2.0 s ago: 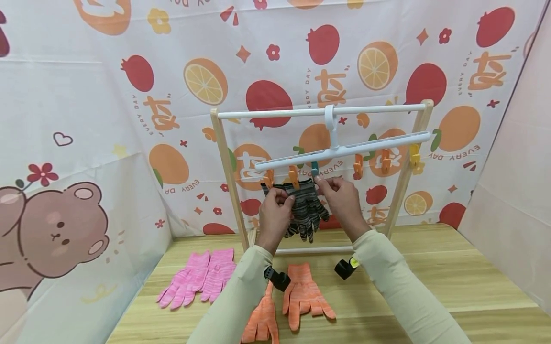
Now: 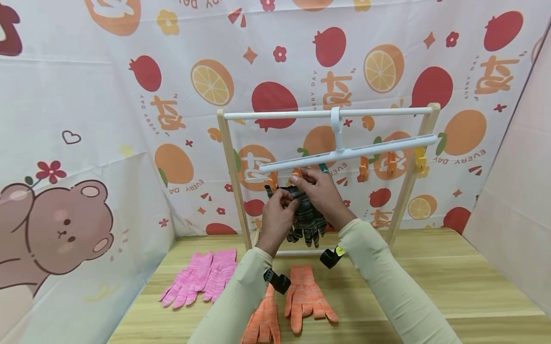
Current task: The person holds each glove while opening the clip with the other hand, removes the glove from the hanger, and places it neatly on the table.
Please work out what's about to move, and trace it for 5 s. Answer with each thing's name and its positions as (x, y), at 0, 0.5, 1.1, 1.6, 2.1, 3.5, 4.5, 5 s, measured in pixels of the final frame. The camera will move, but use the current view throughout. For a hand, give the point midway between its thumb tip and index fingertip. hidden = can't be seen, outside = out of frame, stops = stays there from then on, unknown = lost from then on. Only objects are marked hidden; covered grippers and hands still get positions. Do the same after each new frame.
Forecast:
grey striped knit glove: (307, 218) (304, 219) (302, 222) (297, 229) (288, 235) (263, 253) (240, 268) (229, 283)
left hand: (283, 200) (283, 200) (281, 207) (276, 212) (266, 216) (235, 230) (209, 244) (199, 256)

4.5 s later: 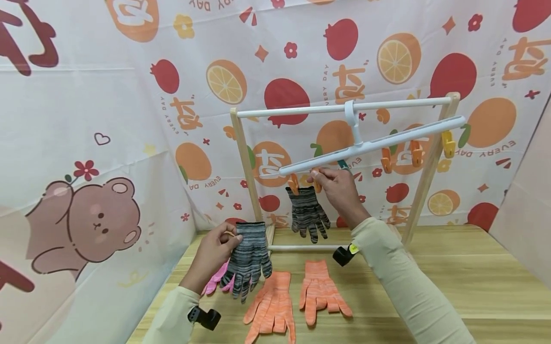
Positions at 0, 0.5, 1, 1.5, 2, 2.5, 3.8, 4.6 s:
grey striped knit glove: (248, 256) (237, 267) (232, 288) (228, 302) (227, 310) (232, 322) stops
grey striped knit glove: (307, 212) (307, 212) (307, 212) (307, 212) (307, 212) (307, 212) (304, 209) (296, 214)
left hand: (225, 237) (216, 248) (211, 268) (208, 283) (207, 291) (209, 289) (274, 199) (272, 200)
right hand: (296, 172) (296, 172) (295, 172) (295, 172) (295, 172) (292, 176) (295, 177) (282, 199)

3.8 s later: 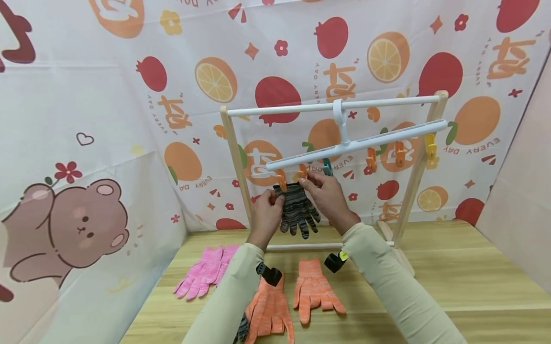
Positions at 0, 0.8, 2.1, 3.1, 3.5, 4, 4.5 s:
grey striped knit glove: (297, 208) (289, 214) (288, 224) (248, 241) (237, 247) (220, 258) (208, 270)
left hand: (267, 199) (264, 199) (264, 206) (227, 223) (215, 229) (200, 240) (186, 251)
right hand: (287, 176) (275, 198) (263, 175) (263, 179) stops

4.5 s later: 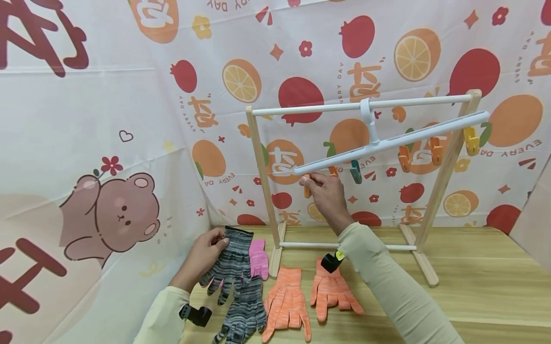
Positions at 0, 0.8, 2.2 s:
grey striped knit glove: (231, 261) (207, 291) hidden
left hand: (211, 242) (188, 269) unknown

